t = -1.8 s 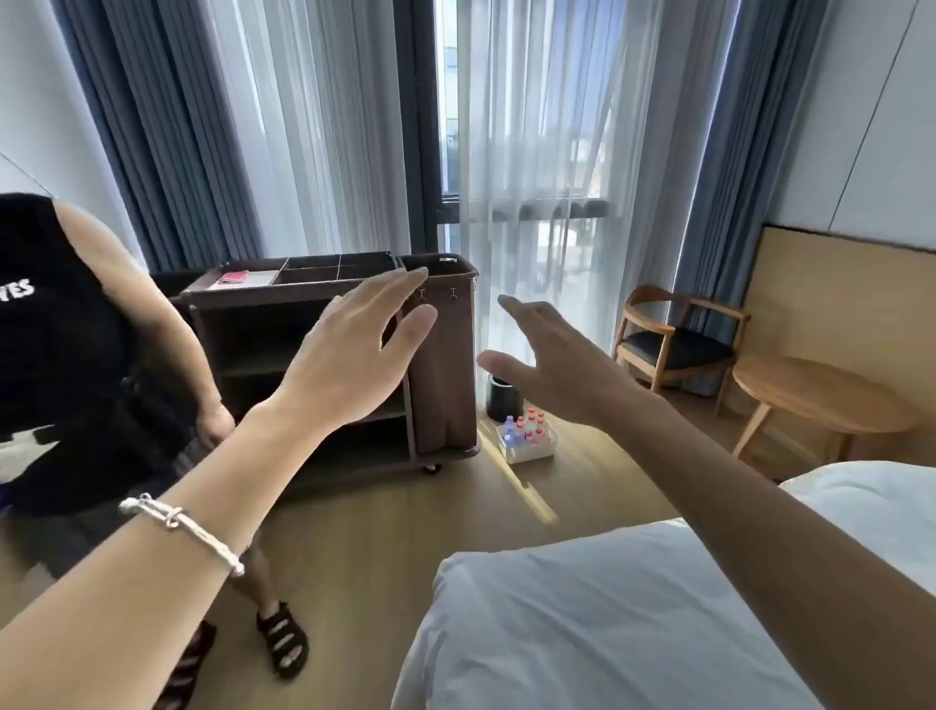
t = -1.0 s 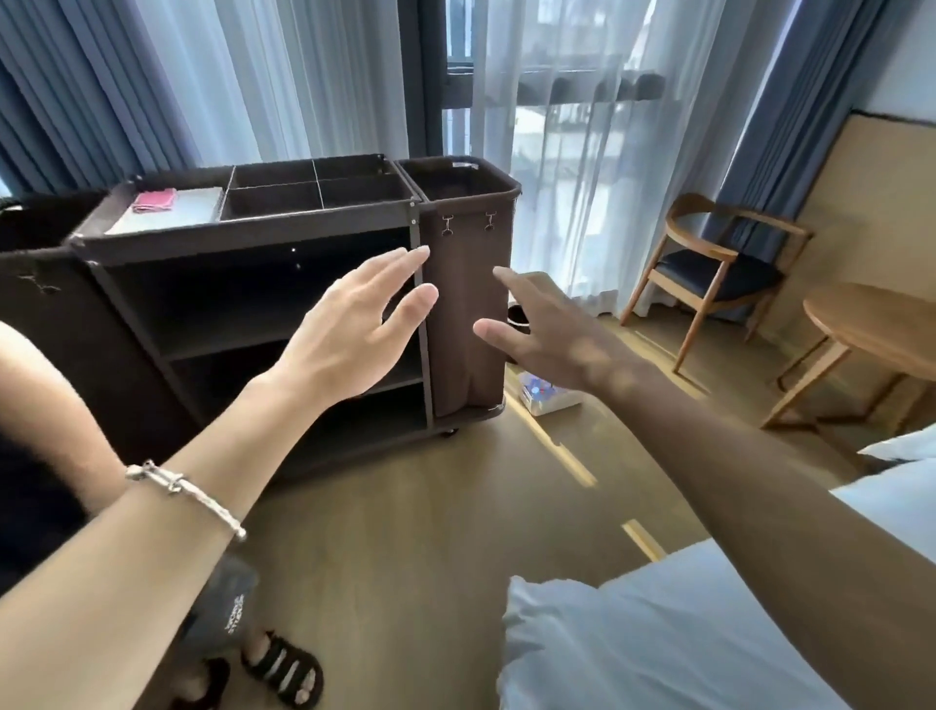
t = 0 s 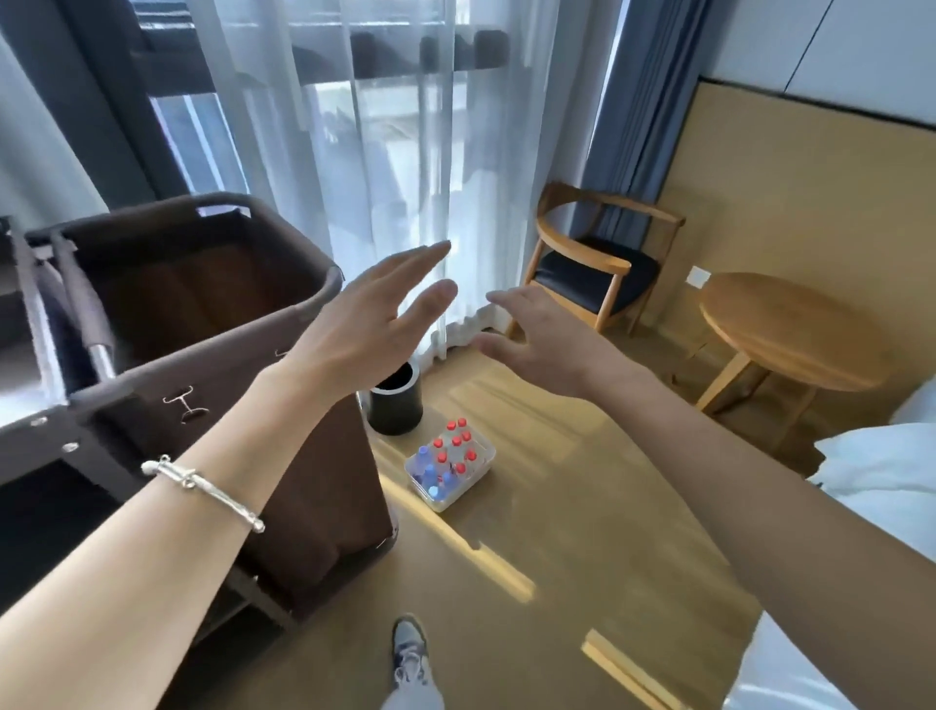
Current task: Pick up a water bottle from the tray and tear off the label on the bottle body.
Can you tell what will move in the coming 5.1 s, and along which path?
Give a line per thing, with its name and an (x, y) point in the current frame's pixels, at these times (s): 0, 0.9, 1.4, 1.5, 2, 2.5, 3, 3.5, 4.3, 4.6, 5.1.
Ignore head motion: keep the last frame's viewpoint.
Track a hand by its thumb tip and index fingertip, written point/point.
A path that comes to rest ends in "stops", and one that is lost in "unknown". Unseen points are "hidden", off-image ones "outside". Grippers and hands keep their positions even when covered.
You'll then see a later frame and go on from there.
clear water bottle with red cap: (469, 463) (469, 463) (469, 463) (469, 463) (469, 463) (472, 463) (476, 445) (471, 425) (460, 423) stops
red and white bottle label: hidden hidden hidden hidden hidden hidden (479, 450) (472, 428) (460, 426) stops
left hand: (451, 275)/(451, 231) (467, 246)/(453, 239) (467, 350)/(453, 347) (464, 372)/(451, 366) (457, 430)/(446, 426) (460, 423)/(457, 420) (455, 430)/(453, 431) (487, 429)/(461, 412) (462, 418)/(452, 411) stops
right hand: (472, 334)/(482, 286) (477, 282)/(469, 268) (476, 381)/(466, 370) (472, 397)/(462, 386) (467, 453)/(462, 445) (469, 466)/(462, 455) (466, 441)/(469, 438) (459, 407)/(467, 411) (466, 418)/(454, 420) (464, 422)/(459, 414) (463, 419)/(452, 422)

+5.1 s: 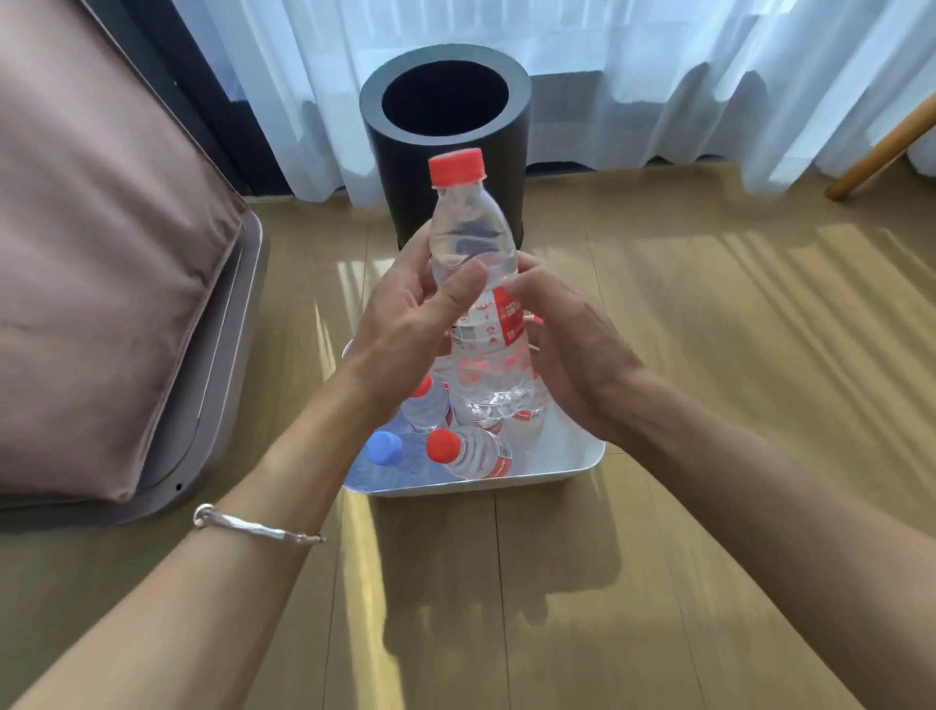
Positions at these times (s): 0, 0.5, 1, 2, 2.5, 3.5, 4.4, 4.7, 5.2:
clear water bottle with red cap: (480, 293) (472, 294) (497, 298) (509, 309) (486, 301) (485, 318) (482, 321) (487, 321) (460, 296)
red and white bottle label: (484, 316) (477, 321) (497, 319) (505, 324) (484, 314) (484, 327) (482, 328) (485, 327) (463, 307)
left hand: (490, 258)/(490, 231) (490, 263)/(490, 208) (509, 337)/(472, 201) (518, 336)/(488, 216) (512, 328)/(473, 193) (513, 346)/(472, 205) (517, 345)/(477, 209) (532, 343)/(484, 206) (508, 327)/(430, 180)
right hand: (501, 285)/(460, 278) (478, 297)/(456, 272) (509, 341)/(479, 285) (492, 320)/(466, 301) (495, 313)/(478, 287) (502, 318)/(481, 298) (499, 311)/(479, 302) (498, 313)/(480, 303) (502, 289)/(498, 284)

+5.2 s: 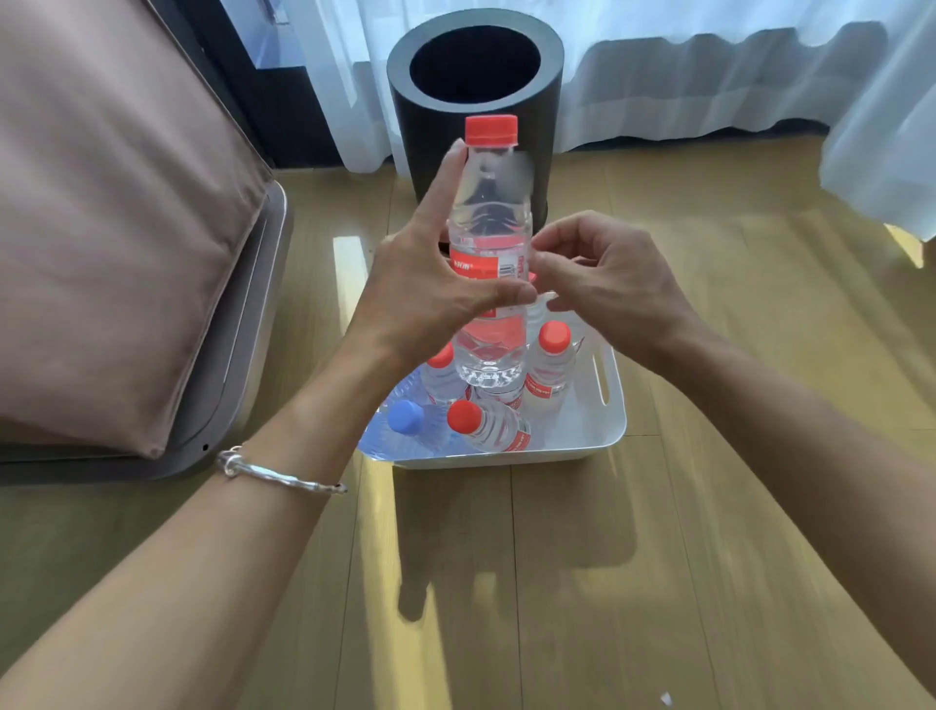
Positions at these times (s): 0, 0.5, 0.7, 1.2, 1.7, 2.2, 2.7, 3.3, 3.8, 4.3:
clear water bottle with red cap: (490, 258) (486, 255) (488, 261) (495, 275) (479, 275) (491, 276) (484, 273) (490, 286) (491, 283) (490, 255)
red and white bottle label: (490, 274) (486, 274) (488, 280) (495, 297) (482, 294) (491, 296) (485, 291) (492, 303) (493, 300) (492, 277)
left hand: (536, 294)/(462, 141) (540, 293)/(459, 131) (545, 302)/(456, 135) (544, 317)/(469, 176) (533, 315)/(467, 176) (554, 320)/(483, 182) (541, 306)/(477, 177) (541, 316)/(492, 190) (549, 316)/(494, 192) (543, 293)/(480, 173)
right hand: (531, 257)/(526, 252) (520, 257)/(522, 266) (524, 257)/(524, 271) (527, 281)/(532, 295) (511, 271)/(515, 282) (528, 282)/(525, 293) (511, 265)/(505, 274) (524, 283)/(512, 318) (524, 270)/(511, 293) (519, 250)/(500, 265)

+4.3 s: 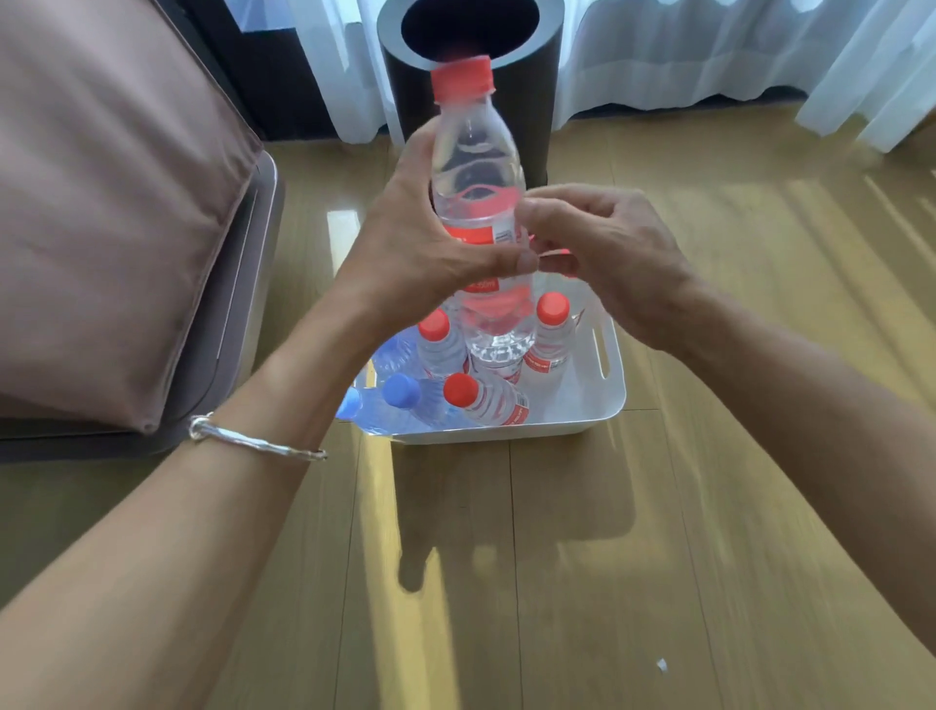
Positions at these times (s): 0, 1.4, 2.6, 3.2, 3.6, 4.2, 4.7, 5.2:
clear water bottle with red cap: (484, 218) (507, 212) (486, 210) (511, 200) (489, 203) (446, 211) (464, 264) (452, 248)
red and white bottle label: (487, 242) (505, 249) (483, 238) (503, 242) (486, 238) (453, 250) (465, 284) (455, 266)
left hand: (539, 257)/(473, 131) (554, 270)/(507, 121) (521, 254)/(484, 109) (553, 262)/(508, 74) (533, 258)/(493, 78) (523, 214)/(453, 169) (501, 178)/(484, 197) (487, 159)/(435, 184)
right hand: (514, 212)/(495, 229) (530, 233)/(482, 212) (503, 205)/(468, 199) (525, 260)/(481, 191) (519, 202)/(468, 191) (487, 224)/(492, 207) (510, 263)/(517, 274) (431, 311)/(461, 328)

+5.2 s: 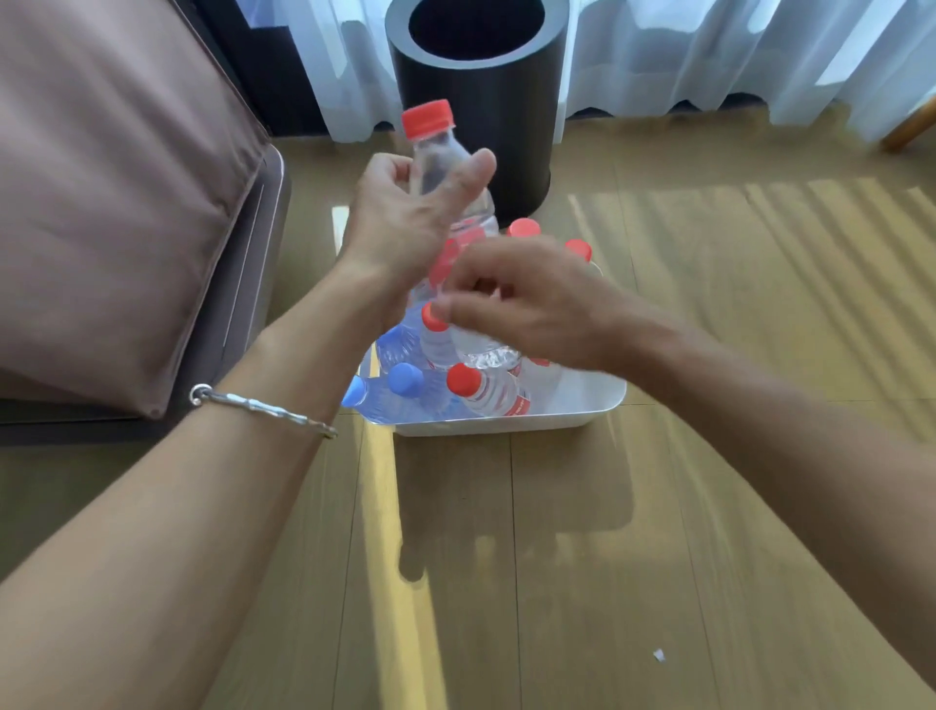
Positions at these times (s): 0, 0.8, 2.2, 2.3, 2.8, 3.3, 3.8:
clear water bottle with red cap: (459, 237) (553, 231) (577, 208) (579, 220) (584, 215) (587, 217) (577, 200)
red and white bottle label: (462, 253) (555, 272) (555, 254) (559, 263) (560, 258) (547, 255) (522, 237)
left hand: (495, 149)/(444, 174) (553, 198)/(578, 241) (551, 212)/(533, 226) (560, 225)/(548, 252) (542, 231)/(520, 263) (494, 247)/(478, 254) (536, 214)/(499, 218)
right hand: (438, 296)/(467, 314) (530, 234)/(532, 181) (554, 156)/(580, 144) (532, 168)/(582, 156) (541, 179)/(580, 157) (552, 174)/(574, 160) (545, 152)/(560, 134)

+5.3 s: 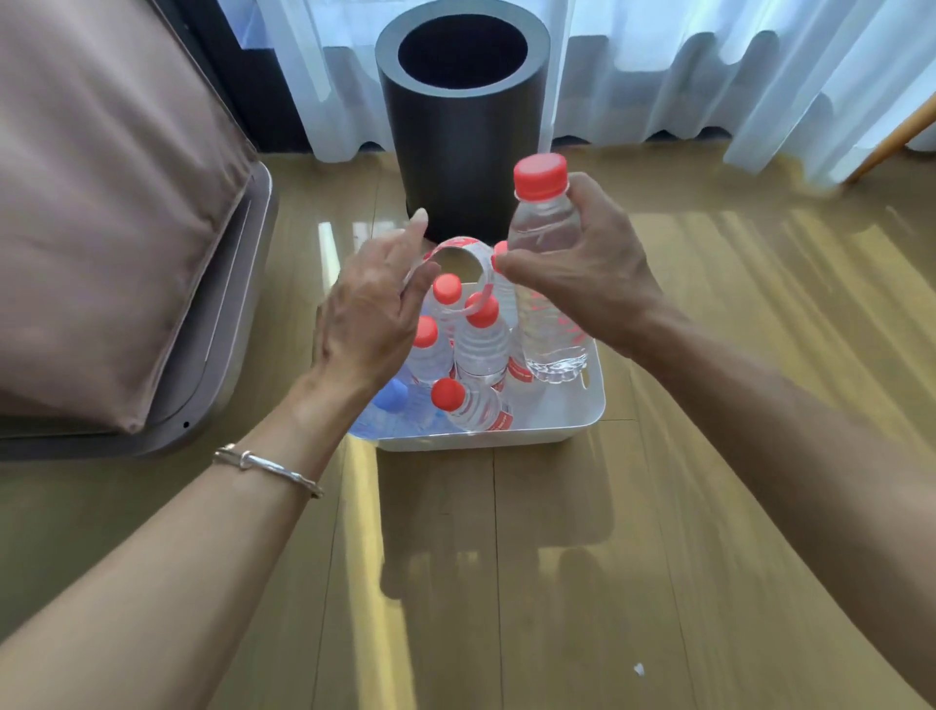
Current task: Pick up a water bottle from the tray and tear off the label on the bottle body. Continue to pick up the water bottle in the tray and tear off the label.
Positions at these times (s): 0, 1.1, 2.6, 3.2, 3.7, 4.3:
clear water bottle with red cap: (548, 275) (431, 315) (554, 390) stops
red and white bottle label: (459, 252) (318, 382) hidden (303, 405) hidden hidden
clear water bottle with red cap: (522, 366) (522, 366) (522, 366) (522, 366) (541, 238) (462, 208)
left hand: (435, 256)/(418, 213) (316, 412)/(287, 371) (444, 288)/(440, 283) (465, 319)/(461, 298) (527, 294)/(501, 222) (495, 245)/(480, 207)
right hand: (492, 250)/(526, 208) (407, 294)/(424, 258) (535, 361)/(563, 353) (516, 336)/(527, 302) (543, 123)/(559, 133) (479, 194)/(443, 219)

